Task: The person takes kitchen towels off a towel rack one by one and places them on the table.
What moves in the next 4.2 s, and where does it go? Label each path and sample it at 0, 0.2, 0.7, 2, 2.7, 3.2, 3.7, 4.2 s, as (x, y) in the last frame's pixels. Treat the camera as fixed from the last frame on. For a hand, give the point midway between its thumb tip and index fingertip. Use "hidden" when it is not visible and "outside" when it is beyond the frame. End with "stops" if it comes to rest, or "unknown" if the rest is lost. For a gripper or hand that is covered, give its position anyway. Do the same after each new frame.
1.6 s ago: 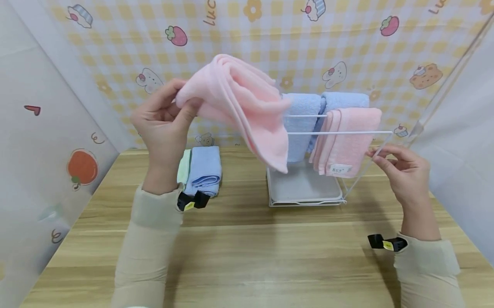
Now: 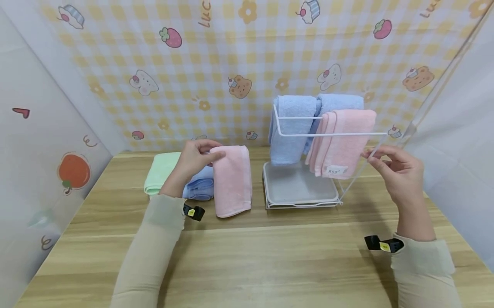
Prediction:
pink towel: (232, 181) (231, 179) (234, 175) stops
left hand: (221, 150) (222, 147) (224, 144) (219, 150) (219, 147) (230, 123) (266, 113) (301, 114)

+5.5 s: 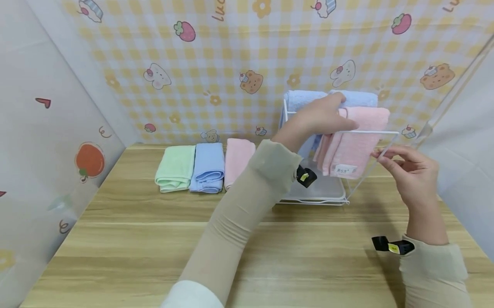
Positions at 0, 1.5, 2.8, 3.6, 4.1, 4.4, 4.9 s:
pink towel with white label: (353, 142) (352, 138) (362, 125) (369, 119) (367, 117) (347, 120) (316, 126)
left hand: (352, 113) (343, 115) (356, 105) (353, 113) (342, 118) (319, 127) (289, 139)

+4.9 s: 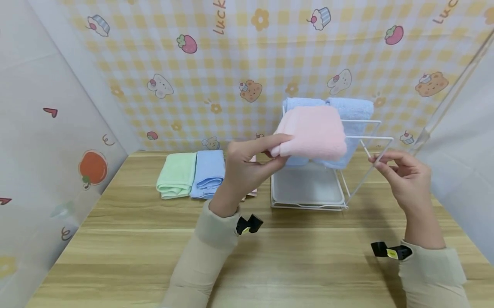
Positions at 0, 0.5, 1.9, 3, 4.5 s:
pink towel with white label: (312, 133) (299, 136) (234, 173) (189, 190) (169, 214)
left hand: (285, 145) (264, 152) (211, 162) (163, 169) (158, 188)

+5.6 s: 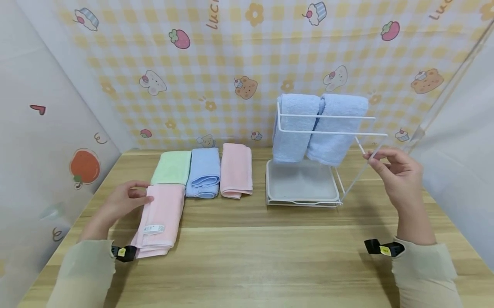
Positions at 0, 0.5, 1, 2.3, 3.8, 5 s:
left hand: (147, 193) (144, 180) (163, 164) (251, 114) (287, 96) (289, 89)

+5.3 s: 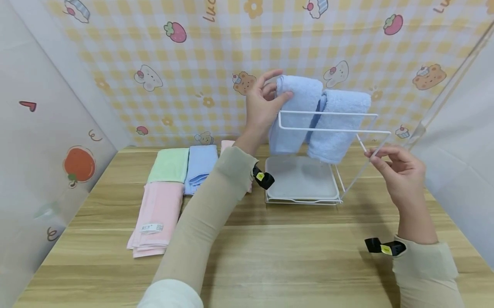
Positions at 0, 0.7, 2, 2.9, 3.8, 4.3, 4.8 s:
light blue towel: (294, 114) (295, 106) (275, 79) (246, 72) (229, 90) (219, 112) (206, 139)
left hand: (286, 81) (283, 74) (244, 49) (203, 48) (209, 70) (210, 94) (196, 120)
right hand: (372, 157) (372, 156) (362, 163) stops

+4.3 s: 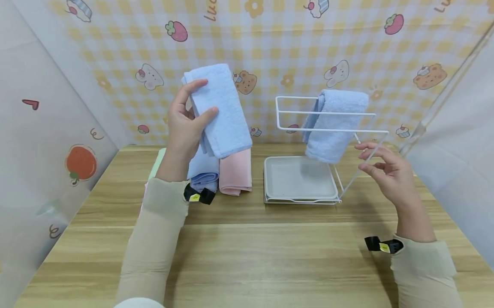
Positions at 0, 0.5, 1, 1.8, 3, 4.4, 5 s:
light blue towel: (219, 111) (206, 138) (198, 168) (194, 205) (194, 211) stops
left hand: (210, 93) (197, 119) (191, 149) (191, 183) (183, 198) (197, 174) (204, 156)

